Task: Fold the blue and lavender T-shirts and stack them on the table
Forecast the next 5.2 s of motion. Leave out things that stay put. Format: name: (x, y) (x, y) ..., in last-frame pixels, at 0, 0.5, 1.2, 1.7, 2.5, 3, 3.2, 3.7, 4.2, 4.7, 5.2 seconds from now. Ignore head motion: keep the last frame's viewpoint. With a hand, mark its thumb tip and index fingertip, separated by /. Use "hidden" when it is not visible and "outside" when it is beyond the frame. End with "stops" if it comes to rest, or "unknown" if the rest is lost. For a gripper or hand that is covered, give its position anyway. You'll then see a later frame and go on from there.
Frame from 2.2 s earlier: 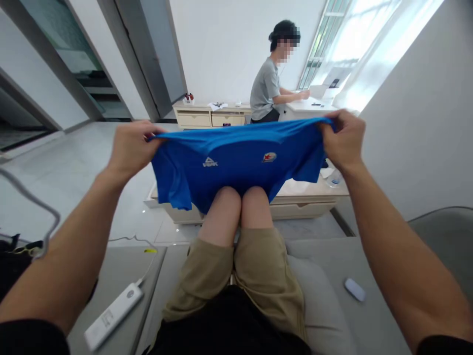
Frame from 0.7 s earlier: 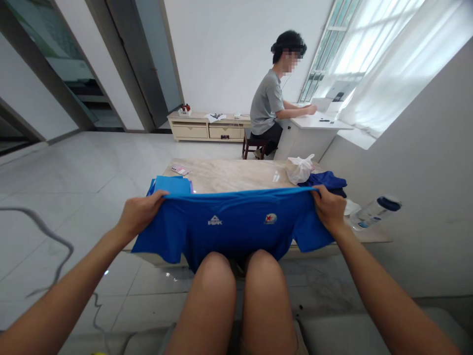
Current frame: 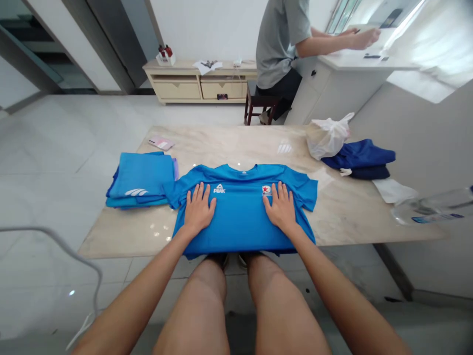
blue T-shirt with white logos: (241, 212) (240, 193) (243, 197) stops
left hand: (214, 200)/(209, 186) (213, 200)/(211, 185) outside outside/(126, 339) outside outside outside outside (207, 342)/(208, 295) (242, 331)/(243, 287) outside/(175, 302)
right hand: (265, 198)/(273, 185) (260, 196)/(263, 182) outside outside outside outside outside outside (267, 342)/(269, 296) (298, 328)/(287, 292) (283, 352)/(275, 305)

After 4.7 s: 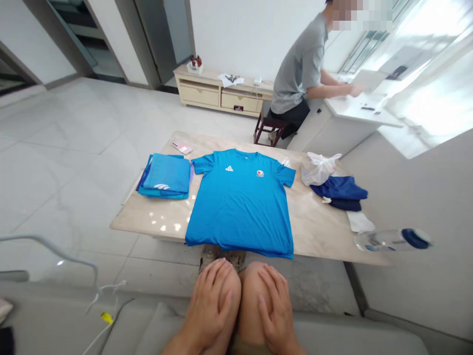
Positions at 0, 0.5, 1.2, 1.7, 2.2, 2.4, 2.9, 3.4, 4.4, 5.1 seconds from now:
blue T-shirt with white logos: (241, 201) (241, 201) (241, 201) (241, 201) (241, 201) (241, 201) (241, 201) (242, 211) (228, 207) (244, 214)
left hand: (225, 292)/(230, 266) (180, 293)/(186, 266) (161, 301)/(166, 273) (184, 299)/(188, 277) (212, 218)/(212, 207) (211, 215)/(211, 202) (216, 228)/(208, 224) (214, 218)/(212, 210) (219, 224)/(218, 215) (214, 205)/(213, 192)
right hand: (260, 296)/(258, 273) (248, 304)/(249, 278) (211, 343)/(210, 314) (218, 352)/(217, 323) (263, 229)/(264, 220) (261, 225)/(265, 214) (269, 245)/(269, 240) (293, 193)/(299, 200) (253, 192)/(254, 186) (301, 217)/(306, 210)

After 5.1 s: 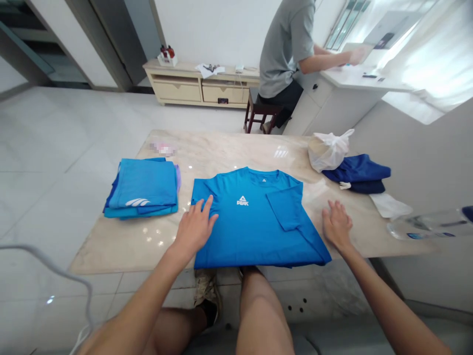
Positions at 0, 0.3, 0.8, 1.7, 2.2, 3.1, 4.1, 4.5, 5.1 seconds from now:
blue T-shirt with white logos: (255, 219) (255, 219) (258, 221) (272, 221) (264, 219) (243, 226) (243, 179) (238, 213) (237, 222)
left hand: (215, 214)/(211, 197) (216, 196)/(210, 185) (198, 197)/(185, 195) (266, 211)/(265, 201) (249, 204)/(245, 188) (216, 207)/(214, 194) (202, 132)/(193, 133) (178, 220)/(180, 219) (182, 351)/(188, 327)
right hand: (324, 211)/(327, 201) (325, 213)/(328, 206) (326, 213)/(329, 206) (326, 214)/(329, 205) (326, 214)/(329, 205) (295, 202)/(296, 196) (303, 138)/(306, 138) (299, 227)/(296, 227) outside/(266, 342)

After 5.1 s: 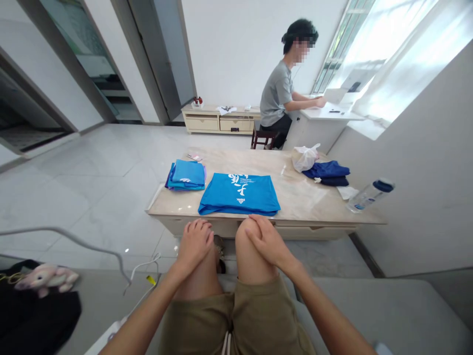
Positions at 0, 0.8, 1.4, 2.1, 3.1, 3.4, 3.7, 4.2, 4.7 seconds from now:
blue T-shirt with white logos: (239, 194) (239, 194) (239, 194) (239, 194) (242, 201) (233, 203) (235, 207) (240, 201) (242, 182)
left hand: (210, 230)/(212, 228) (199, 234)/(203, 230) (198, 236)/(203, 230) (240, 216)/(241, 219) (262, 205)/(259, 204) (215, 198)/(214, 204) (222, 197)/(218, 199) (231, 188)/(228, 194) (226, 174)/(221, 177)
right hand: (250, 226)/(247, 217) (261, 221)/(256, 214) (286, 211)/(282, 218) (279, 201)/(279, 204) (268, 185)/(269, 185) (237, 182)/(238, 184) (253, 197)/(256, 201) (253, 191)/(255, 195) (261, 170)/(265, 176)

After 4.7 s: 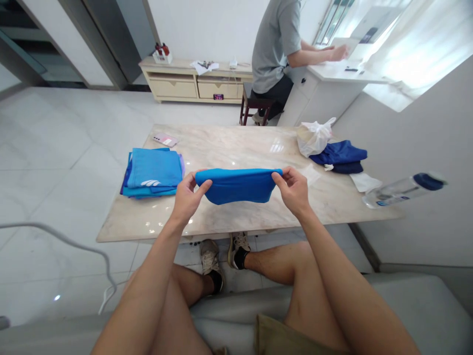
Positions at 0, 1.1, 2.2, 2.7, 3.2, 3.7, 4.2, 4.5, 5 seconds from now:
blue T-shirt with white logos: (239, 184) (245, 209) (148, 171) stops
left hand: (213, 181)/(205, 182) (234, 204)/(231, 200) (172, 263)/(170, 256) (170, 281)/(174, 263) (159, 288)/(166, 267) (164, 278)/(169, 264) (176, 229)/(178, 226) (169, 179)/(149, 174) (146, 172)/(144, 175)
right hand: (271, 172)/(276, 179) (264, 185)/(262, 189) (270, 196)/(269, 201) (255, 258)/(253, 251) (256, 257)/(250, 250) (232, 197)/(233, 195) (231, 191)/(232, 193) (232, 189)/(232, 193) (222, 207)/(225, 206)

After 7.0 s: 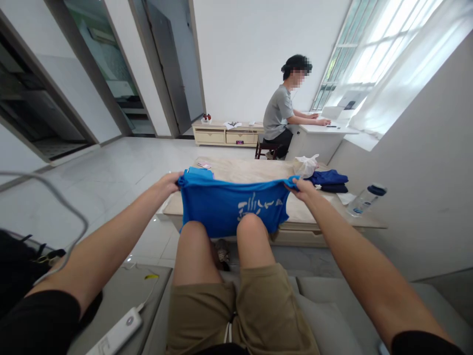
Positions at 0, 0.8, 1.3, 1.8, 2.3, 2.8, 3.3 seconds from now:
blue T-shirt with white logos: (234, 205) (249, 197) (255, 195) (263, 198) (262, 225) (251, 205) (248, 209)
left hand: (188, 167)/(188, 165) (212, 201)/(208, 202) (230, 221)/(229, 223) (239, 204)/(233, 183) (235, 217)/(226, 219) (209, 185)/(210, 187) unknown

